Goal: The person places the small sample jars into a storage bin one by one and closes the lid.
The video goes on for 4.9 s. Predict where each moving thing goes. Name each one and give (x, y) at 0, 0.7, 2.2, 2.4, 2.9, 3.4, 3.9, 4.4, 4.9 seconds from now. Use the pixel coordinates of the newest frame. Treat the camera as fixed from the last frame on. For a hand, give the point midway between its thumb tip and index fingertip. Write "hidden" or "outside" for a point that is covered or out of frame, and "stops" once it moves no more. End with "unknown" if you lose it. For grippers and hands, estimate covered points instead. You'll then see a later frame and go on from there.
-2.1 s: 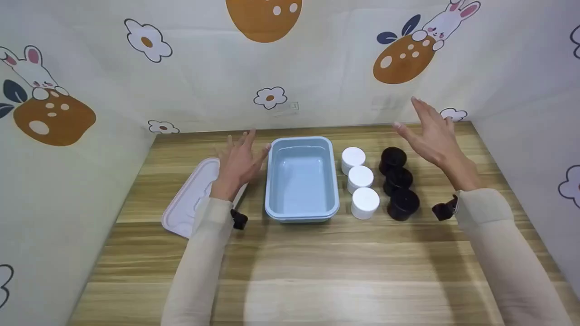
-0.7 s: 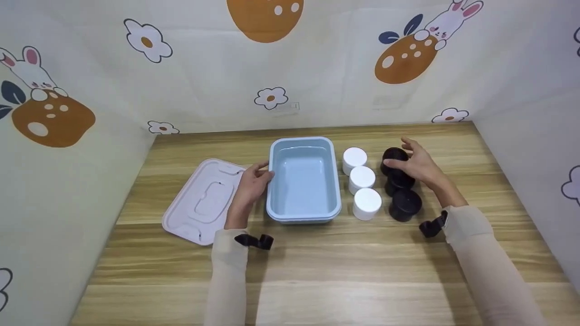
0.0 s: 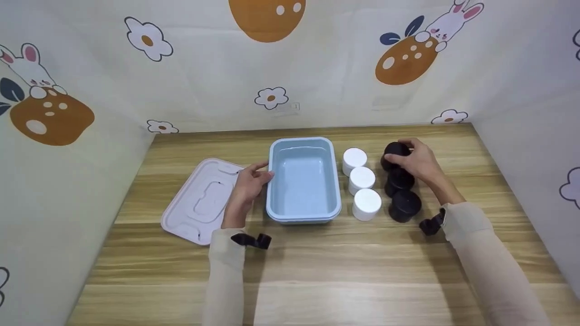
small black jar: (395, 156) (383, 135) (318, 145) (316, 149) (313, 157) stops
right hand: (389, 150) (376, 130) (312, 143) (309, 149) (306, 158) (305, 162) (310, 154) (346, 143) (375, 151)

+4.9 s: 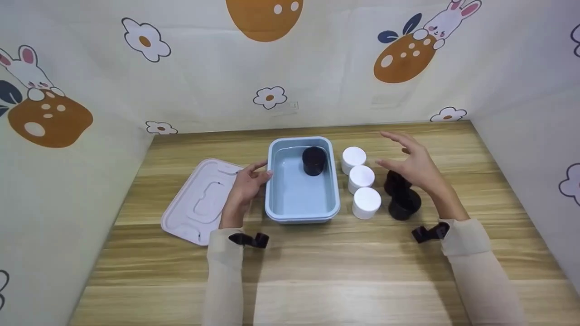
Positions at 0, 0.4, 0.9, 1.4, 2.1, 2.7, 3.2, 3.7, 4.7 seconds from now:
small black jar: (397, 183) (397, 183) (399, 179) (400, 178) (392, 152) (366, 142) (338, 149) (321, 158) (318, 169)
right hand: (374, 150) (389, 164) (390, 174) (395, 178) (385, 149) (361, 142) (333, 148) (316, 157) (309, 169)

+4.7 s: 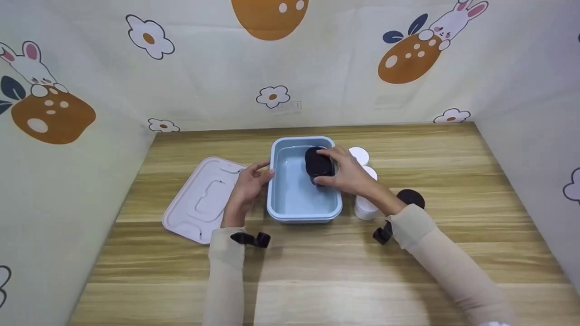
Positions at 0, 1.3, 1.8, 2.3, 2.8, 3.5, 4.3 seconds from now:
small black jar: (410, 201) (410, 201) (410, 201) (410, 201) (410, 201) (409, 202) (396, 185)
right hand: (312, 169) (334, 162) (368, 170) (395, 181) (403, 199) (401, 202) (385, 184)

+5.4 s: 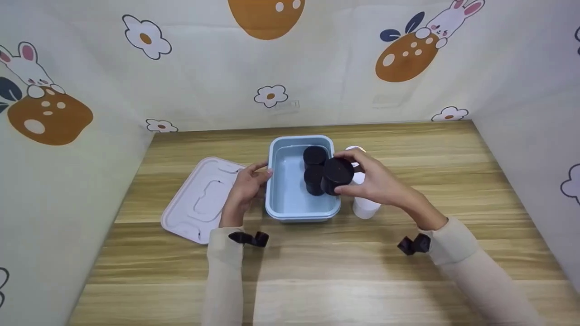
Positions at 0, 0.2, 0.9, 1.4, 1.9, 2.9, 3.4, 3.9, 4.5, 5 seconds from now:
small black jar: (336, 176) (326, 179) (317, 191) (317, 196) stops
right hand: (331, 176) (321, 178) (309, 194) (307, 199) (309, 202) (351, 146) (351, 146) (348, 155) (348, 153) (347, 145)

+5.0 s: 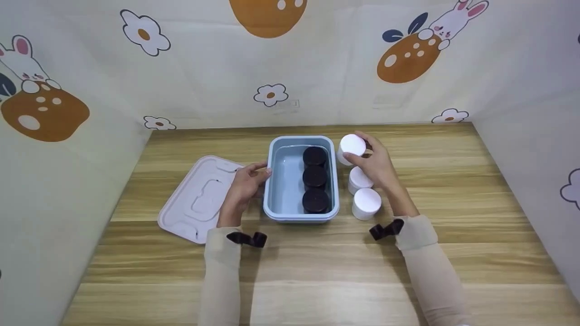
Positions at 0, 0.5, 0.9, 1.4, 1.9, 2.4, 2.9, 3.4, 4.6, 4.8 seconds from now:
small white jar: (351, 149) (350, 144) (336, 141) (312, 142) (297, 141) (292, 151) (292, 155) stops
right hand: (347, 146) (344, 141) (329, 141) (306, 139) (289, 140) (286, 150) (286, 155) (289, 156) (314, 145) (322, 147)

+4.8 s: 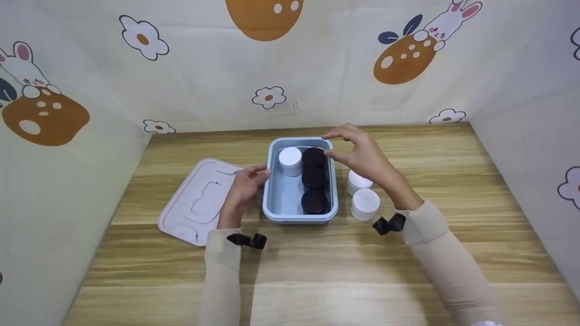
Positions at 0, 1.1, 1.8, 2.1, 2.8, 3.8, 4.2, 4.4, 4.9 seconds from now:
small white jar: (359, 182) (359, 182) (360, 179) (359, 180) (359, 175) (355, 169) (343, 167) (331, 166) (302, 171)
right hand: (320, 149) (349, 166) (351, 177) (354, 178) (355, 172) (349, 165) (339, 162) (329, 162) (301, 168)

